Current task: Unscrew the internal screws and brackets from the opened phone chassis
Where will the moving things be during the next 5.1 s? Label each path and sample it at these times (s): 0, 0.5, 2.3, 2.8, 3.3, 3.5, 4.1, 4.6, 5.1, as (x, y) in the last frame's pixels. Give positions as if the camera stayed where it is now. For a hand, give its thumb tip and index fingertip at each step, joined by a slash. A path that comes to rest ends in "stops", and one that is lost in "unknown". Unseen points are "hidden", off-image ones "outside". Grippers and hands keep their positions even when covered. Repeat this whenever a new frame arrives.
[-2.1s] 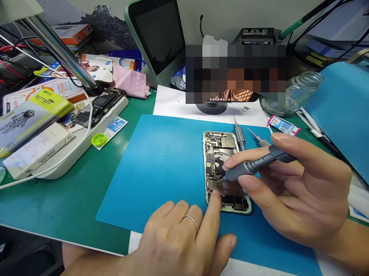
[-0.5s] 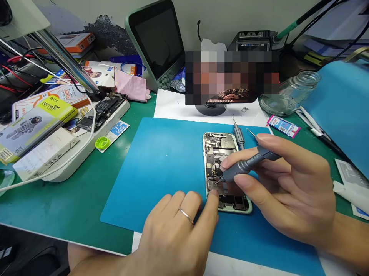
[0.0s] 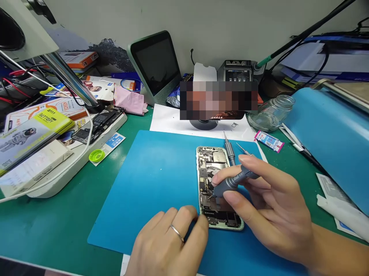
dark gray precision screwdriver: (233, 182) (232, 181) hidden (236, 180) (236, 179) (234, 180) (233, 181) (233, 181) (233, 190)
left hand: (196, 223)/(204, 215) (192, 227)/(194, 212) (208, 234)/(209, 204) (182, 204)/(177, 181) (185, 204)/(183, 187) (185, 204)/(183, 187) (186, 207)/(181, 182) (182, 209)/(177, 182) (207, 234)/(207, 211)

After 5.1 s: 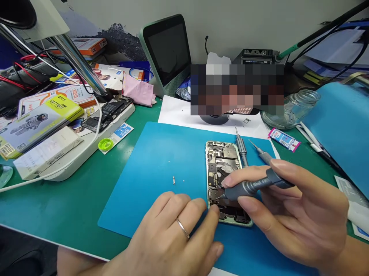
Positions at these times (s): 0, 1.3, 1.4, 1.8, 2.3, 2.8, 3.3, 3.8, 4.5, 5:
dark gray precision screwdriver: (251, 187) (240, 203) (240, 205) (235, 199) (236, 199) (234, 205) (234, 198) (237, 194) (251, 200) (262, 200)
left hand: (218, 229)/(218, 206) (220, 238)/(217, 207) (221, 239)/(217, 206) (221, 241)/(216, 209) (221, 235)/(219, 208) (220, 234)/(218, 210) (221, 237)/(218, 208) (222, 241)/(219, 206) (221, 239)/(221, 203) (201, 210)/(201, 195)
right hand: (241, 196)/(273, 161) (233, 210)/(218, 195) (230, 216)/(216, 192) (218, 215)/(214, 183) (237, 200)/(235, 183) (235, 205)/(232, 192) (239, 201)/(243, 176) (229, 200)/(242, 171) (237, 201)/(215, 189) (247, 200)/(246, 183)

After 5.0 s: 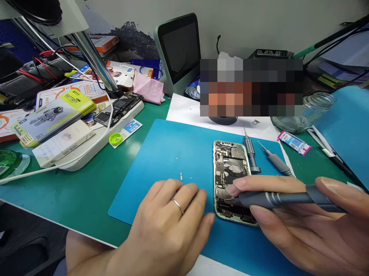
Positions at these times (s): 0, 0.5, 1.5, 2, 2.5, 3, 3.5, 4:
dark gray precision screwdriver: (274, 199) (273, 192) (265, 189) (267, 188) (262, 188) (258, 189) (257, 186) (259, 180)
left hand: (209, 207)/(209, 192) (201, 196)/(197, 183) (205, 197)/(193, 178) (207, 200)/(198, 183) (207, 201)/(200, 184) (217, 220)/(219, 197) (220, 226)/(224, 199) (223, 231)/(229, 201)
right hand: (256, 200)/(261, 181) (251, 202)/(301, 168) (242, 199)/(284, 162) (251, 193)/(287, 159) unknown

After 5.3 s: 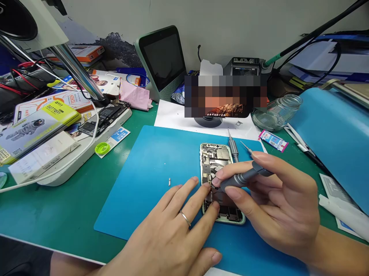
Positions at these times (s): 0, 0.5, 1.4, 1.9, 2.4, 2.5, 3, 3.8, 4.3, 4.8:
dark gray precision screwdriver: (241, 179) (247, 179) (244, 180) (240, 179) (240, 180) (240, 180) (243, 179) (250, 181) (250, 184) (243, 210)
square metal cover plate: (209, 196) (208, 194) (177, 172) (178, 172) (179, 160) stops
left hand: (222, 249)/(219, 204) (219, 242)/(217, 198) (196, 207)/(187, 170) (195, 209)/(188, 170) (197, 213)/(195, 179) (197, 213)/(195, 180) (215, 228)/(207, 200) (223, 250)/(215, 243) (231, 254)/(221, 208) (229, 256)/(221, 207)
right hand: (229, 187)/(249, 153) (234, 187)/(261, 152) (233, 185)/(255, 151) (232, 187)/(252, 153) (230, 186)/(247, 153) (231, 186)/(248, 153) (233, 186)/(251, 152) (232, 186)/(258, 150) (234, 190)/(258, 158) (233, 193)/(217, 189)

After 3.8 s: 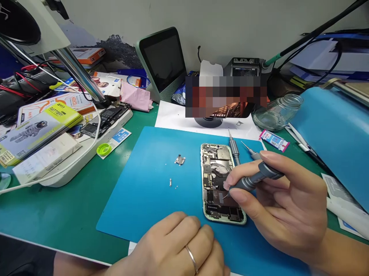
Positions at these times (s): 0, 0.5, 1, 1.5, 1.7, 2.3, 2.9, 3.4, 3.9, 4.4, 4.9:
dark gray precision screwdriver: (250, 182) (250, 184) (243, 209) (191, 157) (185, 149) (171, 142) (174, 136) stops
gray precision screwdriver: (254, 155) (254, 155) (254, 155) (254, 155) (254, 155) (254, 155) (254, 155) (254, 155) (254, 155) (299, 187) (311, 184)
left hand: (224, 250)/(217, 244) (232, 255)/(222, 208) (230, 256)/(222, 208) (228, 256)/(224, 213) (227, 253)/(223, 211) (226, 249)/(223, 212) (221, 251)/(224, 214) (220, 255)/(223, 216) (219, 255)/(222, 216) stops
right hand: (232, 187)/(258, 151) (235, 190)/(258, 159) (234, 193)/(218, 190) (196, 152)/(190, 157) (192, 145)/(184, 149) (171, 146)/(165, 138) (269, 145)/(252, 144) (254, 166)/(241, 167) (273, 151)/(256, 153) (260, 159)/(248, 153) (262, 154)/(261, 157)

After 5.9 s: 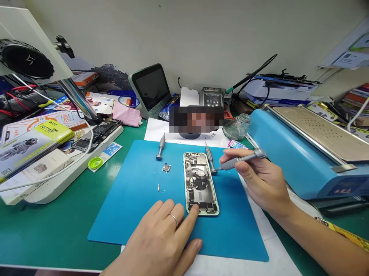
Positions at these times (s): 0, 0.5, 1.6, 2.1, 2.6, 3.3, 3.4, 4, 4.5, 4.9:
gray precision screwdriver: (240, 160) (237, 159) (220, 185) (215, 192) (216, 195) (210, 196) stops
left hand: (201, 234)/(200, 206) (201, 233)/(199, 206) (201, 233)/(199, 206) (202, 231)/(199, 203) (201, 233)/(199, 202) (206, 227)/(199, 204) (204, 227)/(199, 203) (207, 228)/(199, 205) (207, 228)/(200, 204) (205, 226)/(199, 204)
right hand: (237, 161)/(226, 153) (235, 159)/(235, 137) (219, 189)/(225, 171) (214, 198)/(213, 177) (212, 200)/(200, 184) (212, 201)/(210, 182) (213, 200)/(208, 182) (212, 201)/(207, 183) (213, 201)/(210, 180) (212, 200)/(209, 179)

